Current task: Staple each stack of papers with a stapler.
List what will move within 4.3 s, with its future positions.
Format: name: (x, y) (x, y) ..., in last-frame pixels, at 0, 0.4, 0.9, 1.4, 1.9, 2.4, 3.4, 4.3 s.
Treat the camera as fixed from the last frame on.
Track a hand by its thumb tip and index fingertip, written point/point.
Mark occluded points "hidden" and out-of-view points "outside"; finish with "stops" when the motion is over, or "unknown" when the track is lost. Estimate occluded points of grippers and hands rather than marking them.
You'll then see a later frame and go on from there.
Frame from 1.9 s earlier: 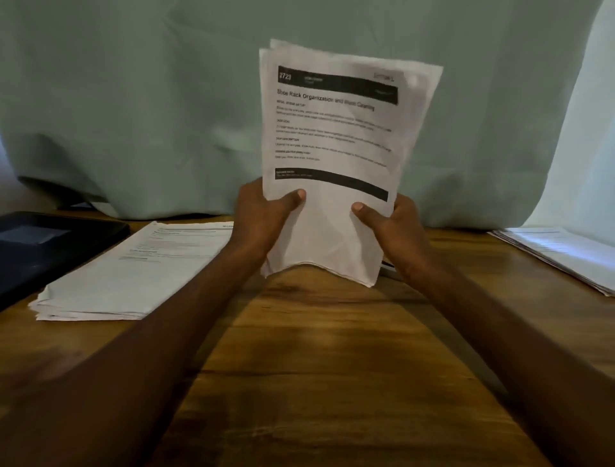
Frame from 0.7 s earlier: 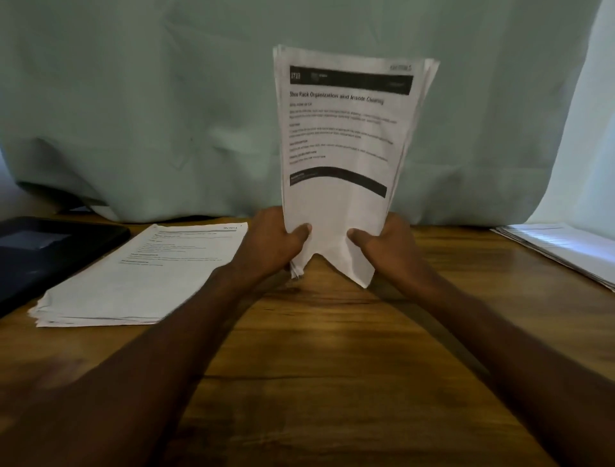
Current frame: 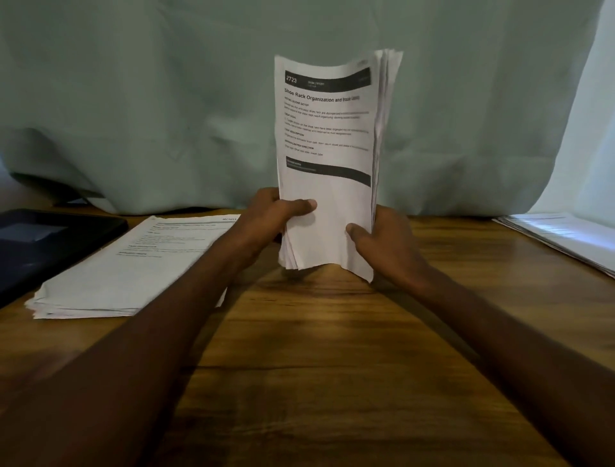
paper stack with black banners: (330, 164) (333, 153) (342, 168) (326, 166) (329, 161) (325, 167) (340, 167) (341, 167)
left hand: (310, 198)/(301, 191) (310, 212)/(298, 199) (307, 227)/(295, 223) (305, 228)/(298, 209) (307, 233)/(300, 210) (310, 233)/(299, 208) (314, 218)/(299, 203) (312, 233)/(295, 213)
right hand: (352, 219)/(356, 209) (353, 206)/(357, 197) (350, 227)/(357, 226) (342, 231)/(353, 231) (345, 232)/(355, 236) (343, 233)/(352, 231) (345, 228)/(352, 219) (341, 249)/(349, 225)

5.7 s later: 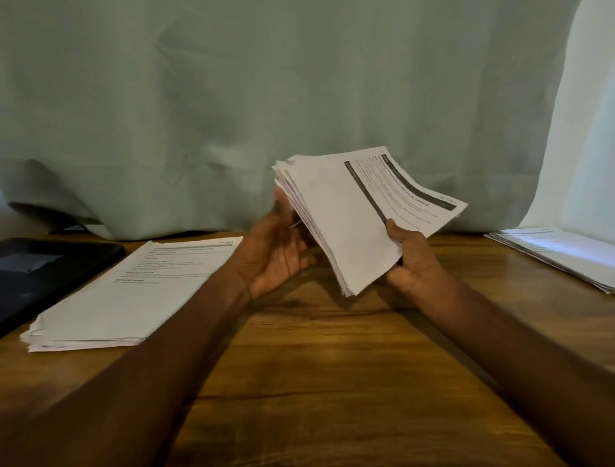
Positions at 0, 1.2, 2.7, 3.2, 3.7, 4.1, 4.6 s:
paper stack with black banners: (360, 210) (322, 219) (331, 327) (328, 258) (341, 186) (340, 203) (339, 186)
left hand: (288, 190)/(320, 207) (287, 218)/(272, 208) (294, 234)/(312, 256) (306, 248)/(301, 225) (308, 197)/(303, 187) (307, 206)/(297, 195) (309, 201)/(299, 187)
right hand: (381, 222)/(376, 216) (359, 229)/(364, 210) (402, 311)/(374, 290) (383, 218)/(368, 222) (358, 202)/(368, 182) (350, 218)/(363, 203) (359, 208)/(368, 193)

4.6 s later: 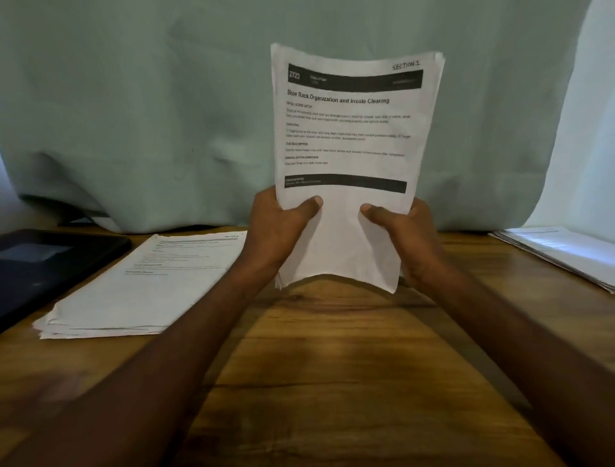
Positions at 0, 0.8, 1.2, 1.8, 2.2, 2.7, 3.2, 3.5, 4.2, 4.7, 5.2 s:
paper stack with black banners: (346, 181) (329, 234) (316, 257) (311, 301) (321, 296) (366, 337) (375, 337) (374, 336) (374, 344) (373, 347) (376, 358)
blue and silver stapler: hidden hidden hidden (386, 262) (413, 246) (380, 227) (368, 238) (366, 236) (367, 234) (362, 237) (382, 233)
left hand: (316, 196)/(306, 182) (274, 202)/(281, 208) (261, 224)/(264, 224) (277, 240)/(282, 243) (288, 226)/(296, 230) (339, 250)/(348, 252) (342, 251)/(344, 244) (328, 236)/(337, 243) (327, 231)/(340, 243) (338, 248)/(337, 251) (346, 254)/(336, 266)
right hand: (366, 203)/(375, 189) (360, 262)/(348, 245) (353, 274)/(340, 262) (372, 269)/(367, 260) (409, 253)/(409, 254) (368, 233)/(367, 237) (354, 244)/(351, 239) (353, 246)/(350, 242) (356, 253)/(356, 248) (350, 257)/(352, 248) (370, 210)/(363, 227)

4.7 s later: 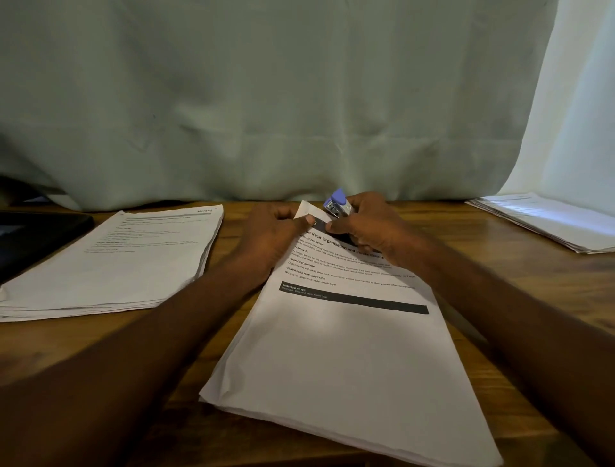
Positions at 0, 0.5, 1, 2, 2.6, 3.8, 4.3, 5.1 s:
blue and silver stapler: (338, 204) (358, 198) (351, 204) (336, 225) (344, 215) (339, 219) stops
left hand: (314, 216)/(313, 219) (322, 222)/(312, 235) (320, 223)/(322, 227) stops
right hand: (327, 226)/(329, 217) (345, 175)/(340, 195) (342, 212)/(335, 196) (325, 229)/(321, 219) (335, 218)/(329, 213) (332, 221)/(325, 212) (326, 220)/(322, 218) (326, 219)/(322, 216)

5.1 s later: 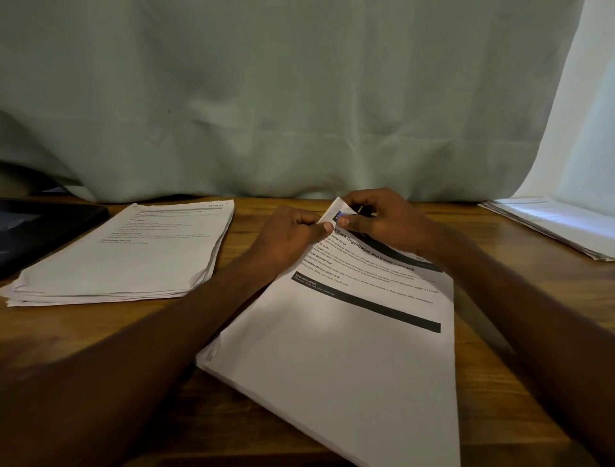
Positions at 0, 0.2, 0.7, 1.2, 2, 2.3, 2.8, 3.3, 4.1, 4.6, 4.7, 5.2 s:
paper stack with black banners: (358, 318) (359, 318) (352, 315) (354, 316) (353, 310) (341, 308) (331, 298) (308, 264) (335, 178) (374, 154) (372, 154) (321, 179)
blue and silver stapler: (348, 216) (346, 215) (342, 214) (343, 217) (337, 214) (353, 198) (382, 207) hidden hidden hidden hidden hidden
left hand: (332, 223)/(334, 227) (331, 223)/(333, 227) (326, 221)/(329, 227) (326, 223)/(330, 227) (323, 221)/(325, 225) (309, 221)/(313, 216) (295, 196)/(291, 208) (259, 168)/(251, 180) (302, 196)/(299, 187) (282, 220)/(286, 214) (274, 206)/(284, 200) (265, 192)/(262, 185)
right hand: (338, 217)/(333, 213) (336, 216)/(332, 211) (331, 214)/(327, 211) (337, 219)/(328, 211) (331, 216)/(324, 205) (346, 198)/(340, 191) (367, 208)/(372, 201) (361, 231)/(364, 229) (376, 164)/(380, 152) (418, 145)/(426, 132) (416, 149)/(423, 135) (355, 201)/(351, 193)

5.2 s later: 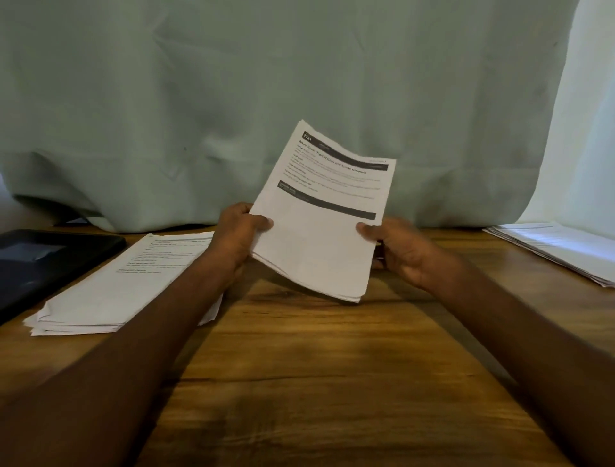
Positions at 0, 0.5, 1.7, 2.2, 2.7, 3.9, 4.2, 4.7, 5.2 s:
paper stack with black banners: (324, 211) (233, 239) (157, 271) (156, 273) (160, 272) hidden hidden hidden hidden
white paper stack with faint text: (562, 247) (562, 247) (562, 247) (562, 247) (562, 247) (562, 247) (562, 247) outside outside
left hand: (272, 223)/(268, 216) (157, 246)/(158, 237) (101, 281)/(96, 259) (100, 281)/(89, 268) (121, 246)/(126, 233) (542, 263)/(531, 264) (538, 254)/(525, 262) (541, 248)/(517, 264) (549, 260)/(523, 251)
right hand: (357, 231)/(353, 223) (275, 247)/(269, 239) (205, 255)/(214, 246) (197, 238)/(208, 251) (233, 244)/(234, 219) outside outside outside outside

